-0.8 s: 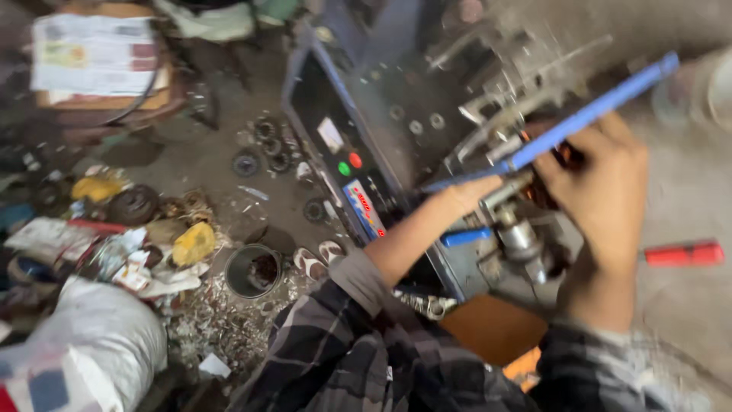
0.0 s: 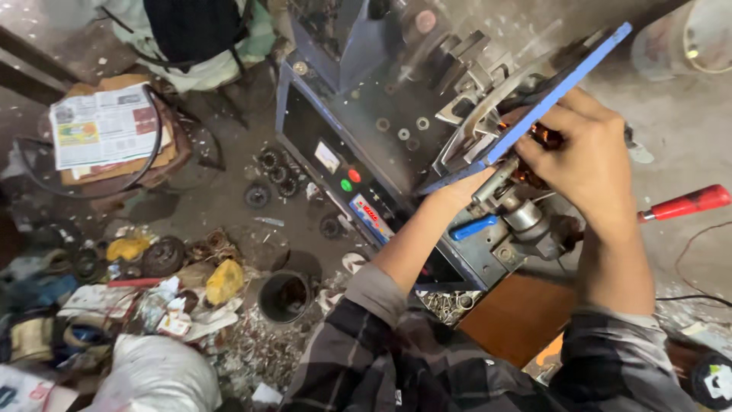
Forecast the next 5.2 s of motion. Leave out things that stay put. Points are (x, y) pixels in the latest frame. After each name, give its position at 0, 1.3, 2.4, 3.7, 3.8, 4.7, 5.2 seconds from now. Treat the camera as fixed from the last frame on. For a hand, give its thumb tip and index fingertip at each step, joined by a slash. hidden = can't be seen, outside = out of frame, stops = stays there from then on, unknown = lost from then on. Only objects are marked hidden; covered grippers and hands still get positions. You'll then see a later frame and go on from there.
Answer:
copper-wound motor stator: (533, 140) hidden hidden (549, 126) (545, 126) (542, 116) (541, 129)
left hand: (508, 154)/(506, 138) (534, 146)/(534, 133) (532, 124)/(534, 115) (507, 146)/(513, 131) (500, 139)/(509, 127) (504, 148)/(508, 131) (503, 159)/(502, 139)
right hand: (522, 134)/(522, 116) (481, 152)/(476, 135) outside (517, 111)/(520, 86) (517, 112)/(518, 85) (520, 109)/(521, 84) (522, 117)/(521, 95)

